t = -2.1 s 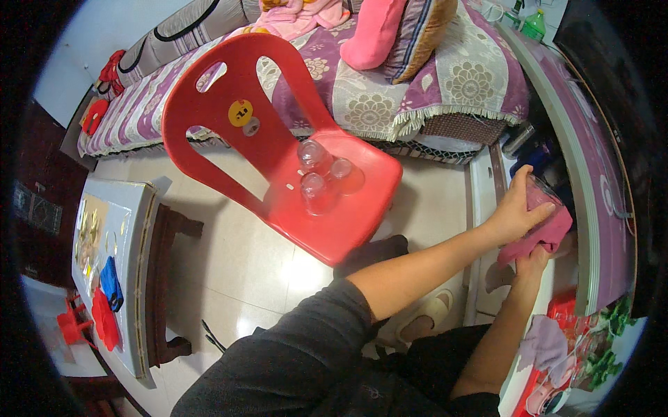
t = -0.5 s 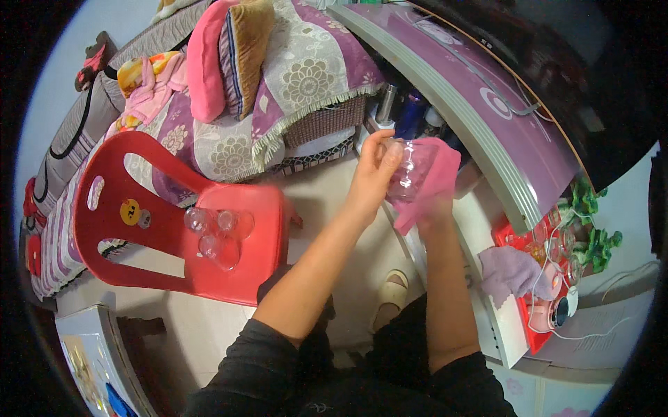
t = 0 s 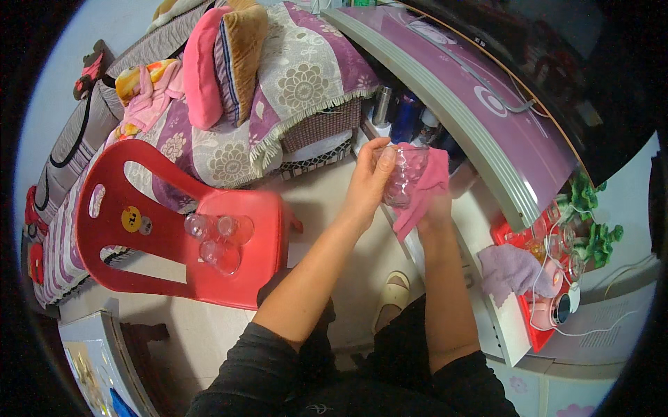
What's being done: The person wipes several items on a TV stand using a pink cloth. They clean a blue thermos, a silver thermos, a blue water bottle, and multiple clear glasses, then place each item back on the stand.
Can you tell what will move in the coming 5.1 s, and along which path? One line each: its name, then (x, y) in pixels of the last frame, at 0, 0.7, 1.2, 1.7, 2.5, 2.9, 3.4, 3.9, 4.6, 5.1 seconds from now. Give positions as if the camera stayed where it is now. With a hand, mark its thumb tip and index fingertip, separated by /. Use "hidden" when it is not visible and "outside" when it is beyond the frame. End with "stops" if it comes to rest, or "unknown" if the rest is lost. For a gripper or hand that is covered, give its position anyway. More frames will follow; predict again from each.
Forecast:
pink cloth: (424, 188) (422, 182) (426, 178) (407, 180) (418, 194) (415, 185) (420, 191) (422, 194) (425, 188) (409, 185)
clear patterned glass: (403, 175) (401, 173) (401, 171) (384, 170) (399, 175) (395, 172) (400, 173) (405, 174) (404, 174) (387, 172)
left hand: (389, 149)/(389, 141) (386, 151)/(383, 141) (410, 171)/(390, 137) (389, 156)/(378, 143) (395, 158)/(380, 139) (391, 156)/(378, 137) (395, 157)/(385, 141) (389, 154)/(387, 141) (398, 162)/(384, 137) (395, 163)/(378, 143)
right hand: (434, 157)/(411, 148) (432, 158)/(413, 146) (441, 159)/(418, 147) (418, 160)/(400, 154) (429, 158)/(402, 153) (426, 162)/(404, 153) (429, 159)/(404, 151) (438, 156)/(408, 148) (436, 159)/(411, 150) (421, 161)/(402, 153)

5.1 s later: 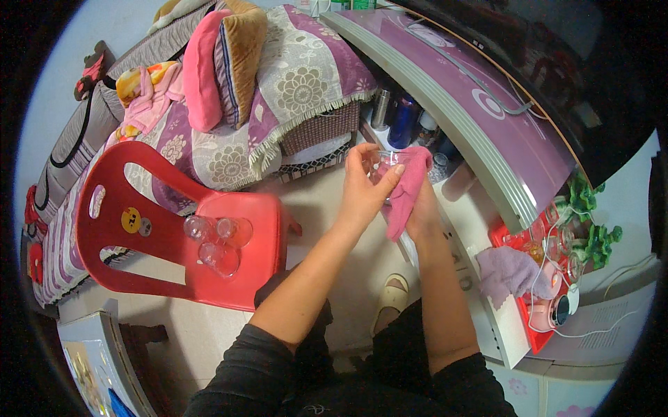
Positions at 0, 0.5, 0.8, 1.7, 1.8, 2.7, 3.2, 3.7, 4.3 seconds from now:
pink cloth: (408, 188) (422, 196) (409, 192) (410, 207) (407, 206) (402, 203) (396, 186) (397, 198) (413, 181)
clear patterned glass: (386, 175) (403, 179) (390, 176) (411, 169) (406, 166) (390, 175) (373, 193) (385, 193) (383, 193)
left hand: (395, 166)/(377, 146) (397, 162)/(388, 149) (397, 164)/(381, 152) (416, 193)/(393, 131) (416, 193)/(390, 128) (393, 175)/(388, 145) (361, 147)/(367, 174) (374, 159)/(376, 171) (366, 147)/(370, 180)
right hand: (420, 164)/(401, 156) (430, 162)/(407, 154) (424, 165)/(400, 156) (426, 165)/(398, 159) (423, 165)/(398, 158) (402, 181)/(395, 170) (385, 185)/(390, 175) (385, 188)/(386, 179) (398, 185)/(403, 177)

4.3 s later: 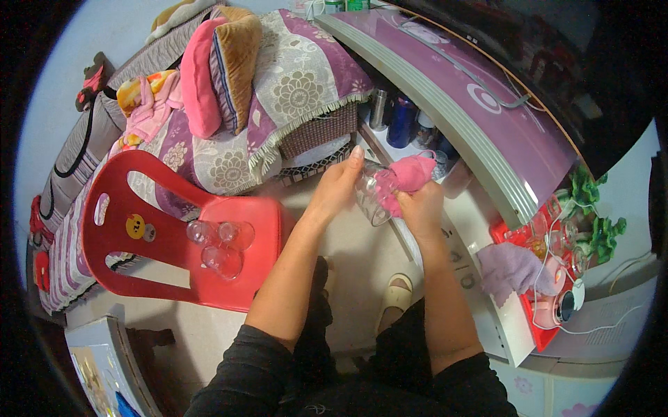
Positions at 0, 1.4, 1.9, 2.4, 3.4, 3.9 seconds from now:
pink cloth: (407, 179) (400, 198) (398, 192) (396, 190) (383, 194) (402, 188)
clear patterned glass: (377, 192) (395, 172) (383, 174) (375, 167) (368, 181) (380, 192)
left hand: (357, 148)/(363, 180) (381, 167)/(382, 139) (368, 153)/(369, 137) (369, 156)/(356, 137) (362, 157)/(368, 168) (379, 179)/(375, 172)
right hand: (392, 183)/(396, 176) (402, 173)/(397, 167) (419, 163)/(402, 154) (429, 161)/(394, 155) (380, 191)/(375, 175) (403, 167)/(394, 171)

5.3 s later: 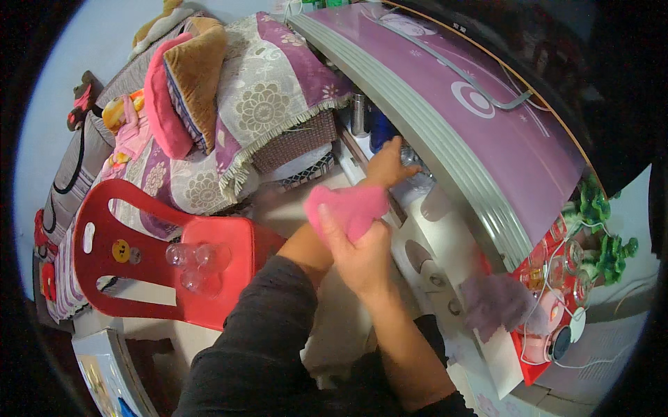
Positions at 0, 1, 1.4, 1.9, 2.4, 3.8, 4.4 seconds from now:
pink cloth: (347, 211) (392, 209) (373, 216) (361, 205) (375, 199) (416, 197) (381, 212)
amber-tinted clear glass: (213, 255) (213, 255) (213, 255) (213, 255) (214, 246) (316, 194) (307, 201)
left hand: (415, 170)/(402, 142) (356, 185)/(360, 184) (352, 213)/(344, 192) (281, 268)/(273, 253) (225, 252)/(221, 231) (287, 179)/(352, 168) (287, 179)/(339, 180)
right hand: (323, 213)/(327, 205) (383, 219)/(377, 208) (376, 238)/(366, 229) (352, 205)/(353, 187) (365, 209)/(371, 195) (401, 211)/(409, 188) (363, 202)/(362, 190)

